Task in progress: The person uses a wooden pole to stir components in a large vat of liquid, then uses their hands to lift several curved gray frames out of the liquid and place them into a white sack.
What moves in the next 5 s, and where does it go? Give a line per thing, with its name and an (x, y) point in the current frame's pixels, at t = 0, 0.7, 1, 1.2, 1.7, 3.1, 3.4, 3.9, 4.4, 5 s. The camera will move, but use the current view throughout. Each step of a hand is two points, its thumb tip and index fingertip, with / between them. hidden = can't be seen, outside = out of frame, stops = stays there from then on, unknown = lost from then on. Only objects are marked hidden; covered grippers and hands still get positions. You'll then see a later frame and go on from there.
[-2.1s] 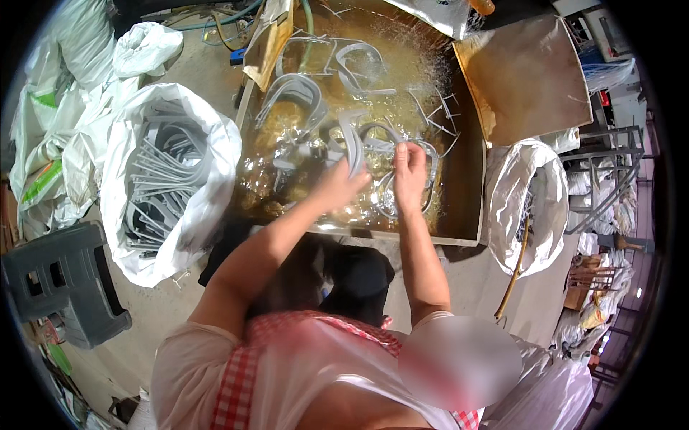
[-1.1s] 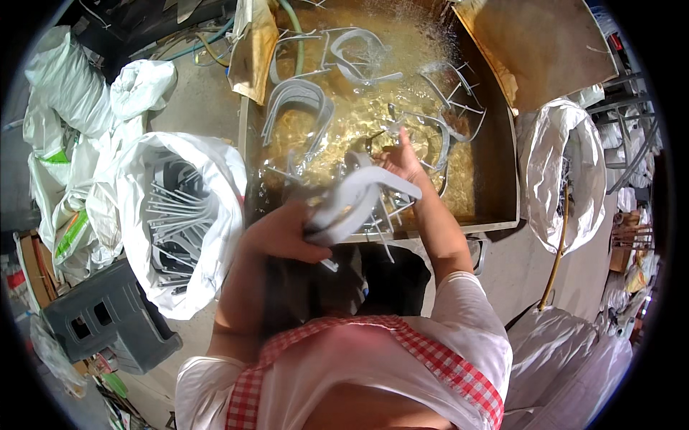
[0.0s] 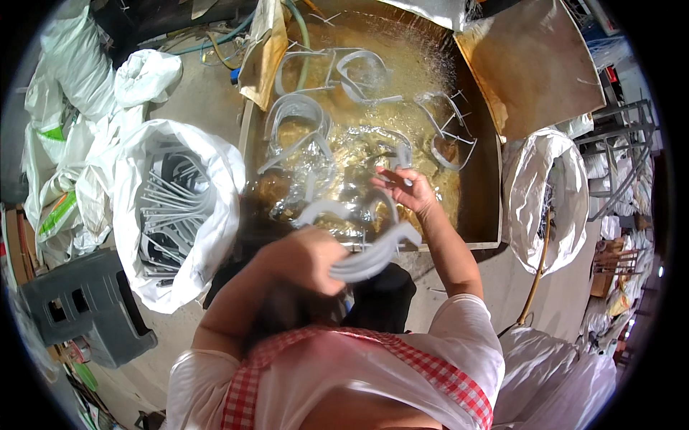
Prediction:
bundle of curved gray plastic frames: (366, 254) (294, 155) (325, 161) (307, 152) (356, 182) (303, 177) (326, 183) (302, 177) (304, 192) (330, 181)
left hand: (337, 280)/(331, 268) (312, 215)/(316, 203) (349, 196)/(340, 193) (341, 168)/(342, 170) (363, 199)/(375, 180) (347, 184)/(351, 182) (333, 183)/(350, 172) (314, 250)/(337, 227) (302, 282)/(328, 262) (365, 212)/(360, 203)
right hand: (400, 170)/(391, 165) (429, 153)/(422, 150) (426, 175)/(424, 182) (402, 197)/(409, 195) (381, 226)/(375, 212) (398, 184)/(410, 177) (344, 238)/(342, 218) (382, 172)/(371, 187) (359, 176)/(350, 173) (425, 154)/(415, 160)

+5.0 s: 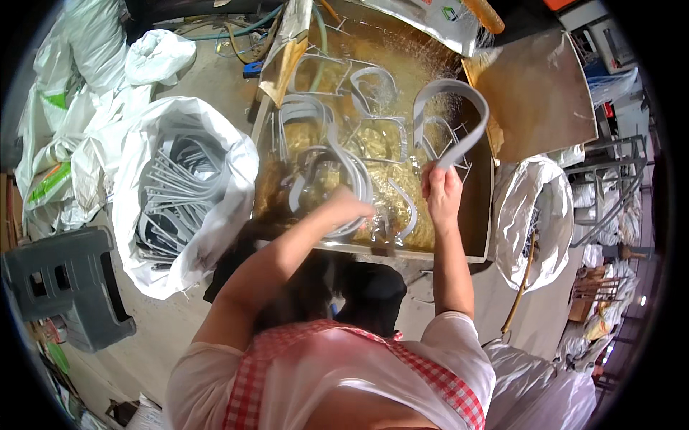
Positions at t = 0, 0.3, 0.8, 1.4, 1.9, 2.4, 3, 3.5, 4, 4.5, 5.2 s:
bundle of curved gray plastic frames: (342, 183) (357, 185) (375, 179) (375, 210) (381, 131) (349, 97) (354, 101) (395, 124) (352, 134) (203, 173) (184, 149)
left hand: (372, 216)/(368, 207) (358, 177)/(382, 174) (382, 218)/(395, 209) (368, 203)/(398, 210) (361, 171)/(326, 125) (338, 155)/(333, 149) (325, 154)/(323, 142) (353, 168)/(335, 141) (273, 197)/(230, 148) (192, 211)/(195, 207) (191, 165)/(156, 163)
right hand: (438, 167)/(426, 173) (372, 233)/(377, 225) (386, 168)/(391, 132) (363, 166)/(354, 156) (406, 140)/(422, 127) (440, 193)/(384, 171) (434, 208)/(431, 199) (538, 214)/(560, 202) (360, 165)/(364, 149) (233, 123)/(245, 105) (226, 111)/(229, 106)

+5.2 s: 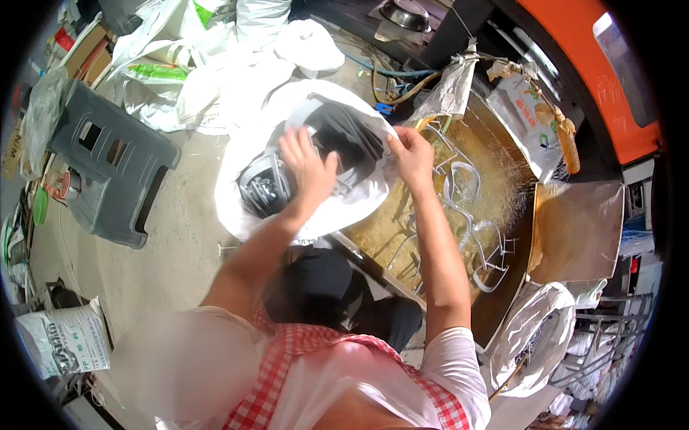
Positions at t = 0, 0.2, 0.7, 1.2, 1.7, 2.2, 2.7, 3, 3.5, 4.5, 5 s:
bundle of curved gray plastic frames: hidden hidden hidden (441, 268) (436, 264) (446, 260) (430, 234) (455, 219) (450, 223) (410, 242) (420, 213)
left hand: (333, 155)/(308, 133) (348, 149)/(355, 129) (334, 147)/(342, 127) (443, 250)/(447, 243) (434, 271)/(435, 262) (435, 263)/(437, 254) (444, 207)/(441, 207) (441, 242)/(443, 237) (429, 252)/(431, 244) (427, 250)/(427, 252) (442, 239)/(439, 233)
right hand: (391, 137)/(393, 135) (394, 135)/(394, 132) (405, 182)/(411, 172) (416, 276)/(419, 273) (448, 259)/(432, 257) (462, 259)/(458, 257) (421, 266)/(423, 260) (492, 253)/(486, 253) (484, 248)/(481, 247) (452, 239)/(447, 241) (427, 265)/(427, 256)

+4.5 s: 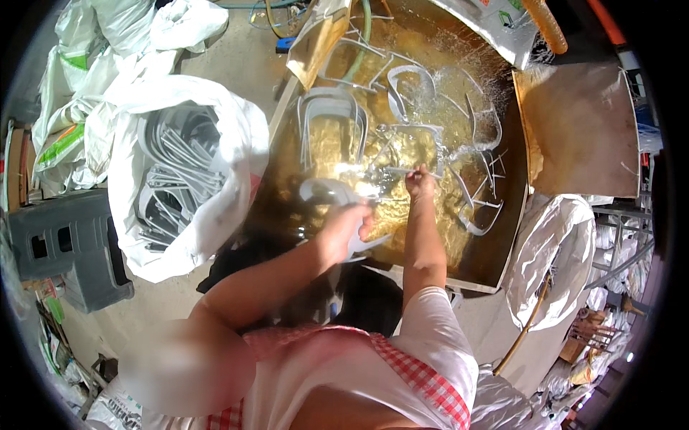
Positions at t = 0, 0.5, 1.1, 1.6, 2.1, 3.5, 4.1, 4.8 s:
bundle of curved gray plastic frames: (342, 210) (341, 168) (372, 198) (373, 183) (376, 185) (401, 112) (409, 125) (447, 174)
left hand: (370, 212)/(371, 215) (384, 195)/(381, 183) (352, 259)/(379, 238) (363, 235)/(371, 222) (393, 196)/(404, 179) (367, 174)/(357, 148) (363, 185)/(362, 163) (374, 220)/(368, 173)
right hand: (423, 163)/(419, 167) (386, 221)/(382, 210) (396, 175)/(374, 177) (485, 183)/(476, 179) (388, 232)/(385, 224) (491, 203)/(436, 158) (430, 242)/(432, 233) (423, 228)/(438, 205)

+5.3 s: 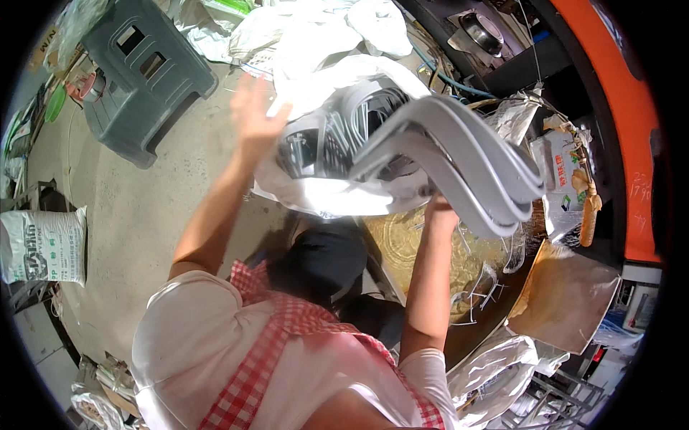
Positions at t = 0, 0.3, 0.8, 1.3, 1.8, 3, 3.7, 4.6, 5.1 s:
bundle of curved gray plastic frames: (463, 161) (386, 125) (301, 137) (323, 142) (323, 142) (323, 142) hidden hidden hidden
small stack of curved gray plastic frames: (444, 184) (444, 184) (444, 184) (444, 184) (422, 181) (445, 227) (473, 250) (415, 65) (350, 150)
left hand: (295, 117)/(279, 92) (249, 131)/(251, 139) (233, 129)/(227, 114) (453, 279)/(460, 276) (440, 266)/(442, 260) (461, 222)/(465, 227) (470, 250)/(473, 212) (367, 49)/(372, 30) (338, 122)/(344, 123)
right hand: (458, 171)/(458, 163) (382, 135)/(389, 122) (322, 158)/(345, 137) (442, 207)/(449, 205) (432, 204)/(434, 214) (432, 267)/(445, 253) (479, 247)/(484, 242) (379, 201)/(388, 194) (383, 210)/(386, 201)

